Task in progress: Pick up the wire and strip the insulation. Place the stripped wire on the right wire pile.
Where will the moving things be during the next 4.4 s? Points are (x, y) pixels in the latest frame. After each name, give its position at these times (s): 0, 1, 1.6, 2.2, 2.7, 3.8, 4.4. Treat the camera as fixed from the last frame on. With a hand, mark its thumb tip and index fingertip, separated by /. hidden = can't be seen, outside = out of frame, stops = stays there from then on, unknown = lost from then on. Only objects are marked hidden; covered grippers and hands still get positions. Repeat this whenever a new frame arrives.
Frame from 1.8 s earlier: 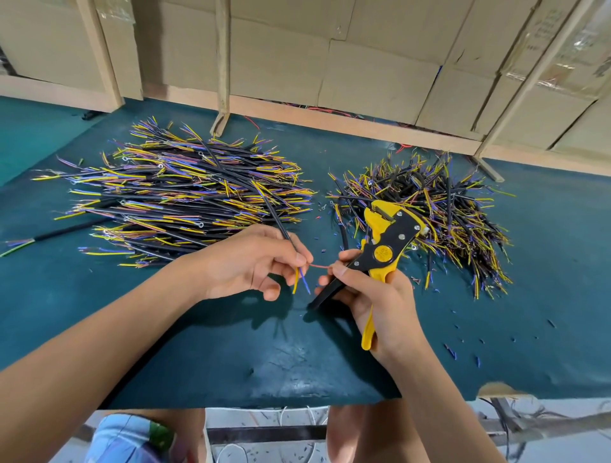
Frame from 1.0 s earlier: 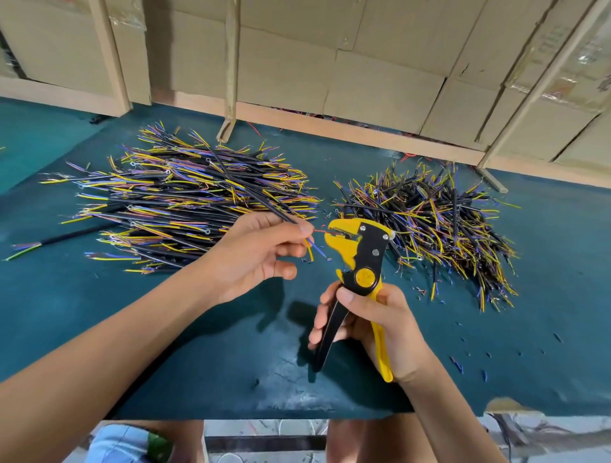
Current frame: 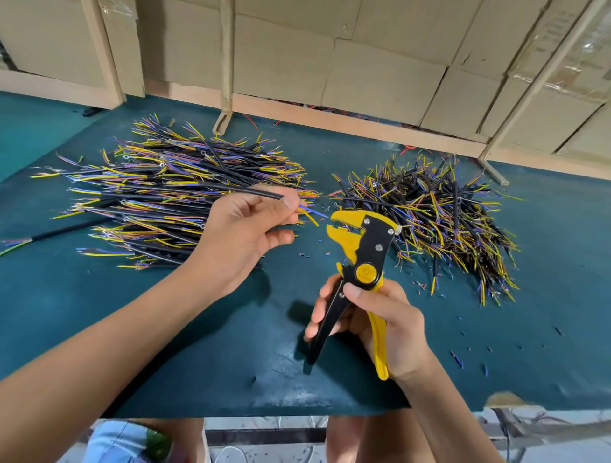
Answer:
yellow and black wire stripper: (366, 274) (382, 267) (375, 263) (371, 262) (372, 263) (374, 258) (364, 212)
black cable with colored cores: (258, 193) (258, 206) (421, 136) hidden hidden hidden hidden
black cable with colored cores: hidden hidden hidden hidden hidden (309, 233) (315, 172)
left hand: (292, 203)/(298, 200) (309, 225)/(306, 221) (393, 146)/(387, 136) (267, 218)/(266, 215) (208, 256)/(216, 247) (297, 213)/(300, 198) (224, 274)/(246, 259)
right hand: (340, 286)/(320, 294) (357, 290)/(347, 306) (345, 271)/(328, 281) (339, 272)/(331, 278) (338, 275)/(329, 279) (331, 284)/(328, 270) (315, 240)/(325, 229)

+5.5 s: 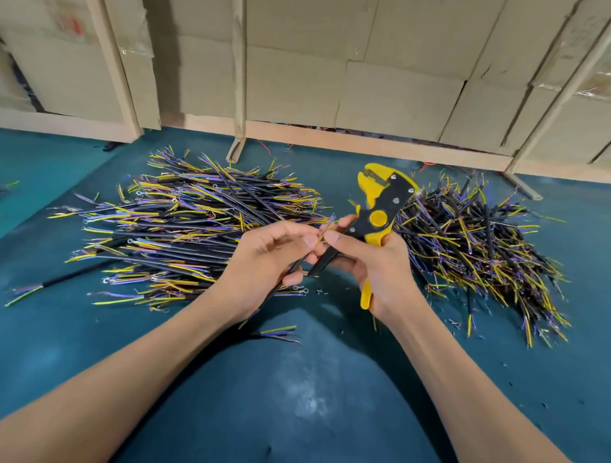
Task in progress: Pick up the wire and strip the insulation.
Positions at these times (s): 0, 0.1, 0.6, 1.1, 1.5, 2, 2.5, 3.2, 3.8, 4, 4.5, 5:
yellow and black wire stripper: (378, 220) (382, 217) (378, 218) (353, 228) (347, 243) (332, 253) (336, 252) (335, 256) (341, 246) (338, 246) (333, 252) (336, 252)
black cable with colored cores: (284, 274) (286, 275) (274, 282) (271, 263) (237, 252) (234, 259) (241, 258) (243, 258) (237, 223) (234, 225) (241, 218) (252, 228)
left hand: (312, 241)/(320, 239) (310, 239)/(321, 239) (308, 234)/(312, 224) (293, 217)/(300, 221) (271, 213)/(274, 219) (265, 218)/(264, 221) (273, 213)/(276, 222) (275, 221)/(276, 224) (262, 206)/(264, 202) (258, 204)/(260, 196) (258, 202)/(262, 197) (271, 212)/(272, 207)
right hand: (326, 240)/(337, 230) (331, 239)/(341, 227) (330, 237)/(339, 228) (311, 263)/(317, 250) (315, 264)/(308, 271) (302, 274)/(293, 277) (304, 272)/(296, 275) (307, 285)/(309, 295) (310, 273)/(298, 273) (308, 276)/(296, 274) (307, 282)/(294, 281) (307, 282)/(301, 281)

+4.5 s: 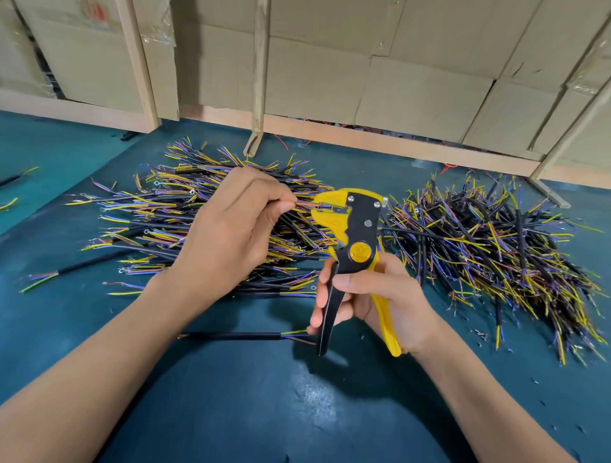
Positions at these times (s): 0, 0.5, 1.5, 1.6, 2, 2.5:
black cable with colored cores: (263, 212) (273, 224) (270, 227) (269, 228) (270, 229) (275, 203)
left hand: (282, 196)/(285, 191) (294, 208)/(295, 202) (291, 204)/(294, 207) (291, 205)/(293, 207) (291, 208)/(294, 207) (280, 207)/(306, 181)
right hand: (331, 283)/(316, 281) (332, 283)/(324, 282) (327, 285)/(316, 282) (325, 287)/(314, 285) (333, 289)/(329, 292) (338, 249)/(319, 257)

